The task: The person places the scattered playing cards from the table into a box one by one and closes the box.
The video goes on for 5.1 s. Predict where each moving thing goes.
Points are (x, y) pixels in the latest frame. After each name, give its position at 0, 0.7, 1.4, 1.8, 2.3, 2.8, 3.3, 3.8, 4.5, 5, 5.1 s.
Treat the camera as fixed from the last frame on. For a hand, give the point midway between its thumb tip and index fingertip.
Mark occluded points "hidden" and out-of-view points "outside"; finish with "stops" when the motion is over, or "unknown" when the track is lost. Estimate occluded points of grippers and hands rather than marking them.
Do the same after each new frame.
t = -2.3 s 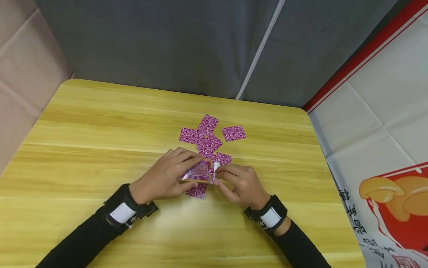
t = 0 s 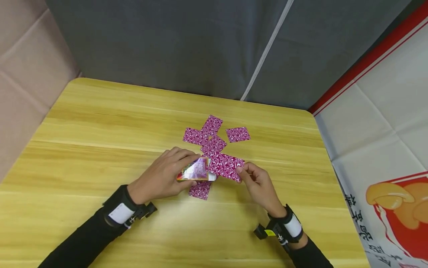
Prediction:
purple playing card box: (196, 170) (195, 170) (197, 171) (201, 174) (200, 173) (198, 171) (191, 165) (188, 163) stops
pink patterned playing card: (227, 167) (222, 173) (217, 172) (217, 173) (216, 174) hidden hidden hidden hidden hidden hidden
pink patterned playing card: hidden hidden hidden hidden hidden hidden (214, 171) (214, 172) (223, 151) (216, 165) (215, 166)
left hand: (199, 171) (199, 171) (202, 173) (205, 175) (205, 174) (202, 173) (192, 166) stops

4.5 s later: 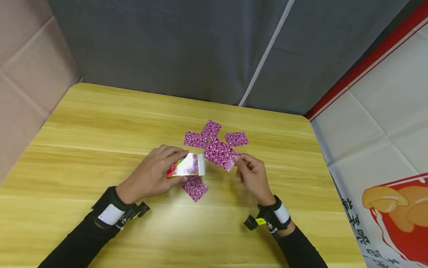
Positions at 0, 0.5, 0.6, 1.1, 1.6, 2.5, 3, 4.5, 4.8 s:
purple playing card box: (187, 165) (186, 166) (186, 167) (192, 172) (196, 174) (195, 173) (191, 169) (190, 165) (188, 166)
pink patterned playing card: (221, 154) (214, 168) (213, 169) (212, 172) (213, 174) (211, 174) hidden hidden hidden
left hand: (188, 166) (190, 168) (190, 168) (198, 173) (201, 176) (199, 175) (194, 169) (191, 166) (188, 167)
right hand: (235, 162) (227, 171) (226, 171) (223, 175) (227, 180) (216, 183) (210, 182) (190, 187) (205, 191)

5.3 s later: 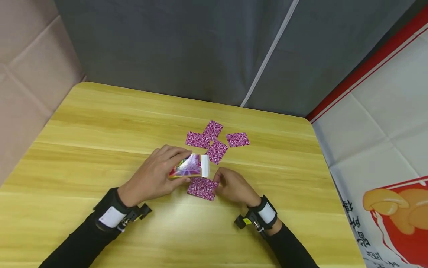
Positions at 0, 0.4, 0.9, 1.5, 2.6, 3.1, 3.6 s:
pink patterned playing card: (203, 188) (226, 155) (218, 171) (214, 175) (212, 174) hidden hidden
left hand: (191, 167) (192, 168) (193, 169) (197, 175) stops
right hand: (216, 189) (237, 163) (229, 170) (217, 168) (219, 176) (214, 182) (220, 148)

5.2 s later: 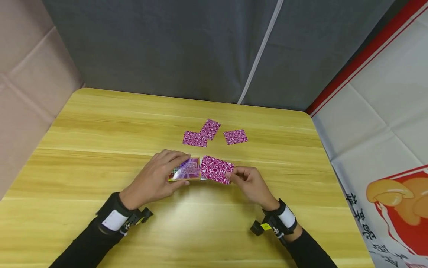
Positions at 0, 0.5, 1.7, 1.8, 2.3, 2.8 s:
purple playing card box: (187, 169) (186, 169) (194, 174) (194, 175) (195, 175) (190, 174)
pink patterned playing card: (217, 170) (214, 172) (211, 177) (210, 176) hidden hidden
right hand: (229, 180) (229, 181) (225, 179) (222, 177) (210, 184) (217, 155)

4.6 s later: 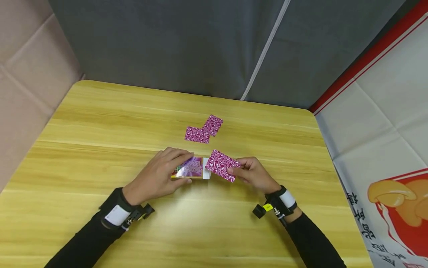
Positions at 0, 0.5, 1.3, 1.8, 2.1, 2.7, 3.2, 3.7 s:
pink patterned playing card: (223, 165) (217, 174) (215, 171) (213, 171) (211, 171) (209, 171) hidden hidden
right hand: (232, 174) (230, 181) (234, 172) (226, 172) (225, 171) (214, 177) (211, 177) (210, 173)

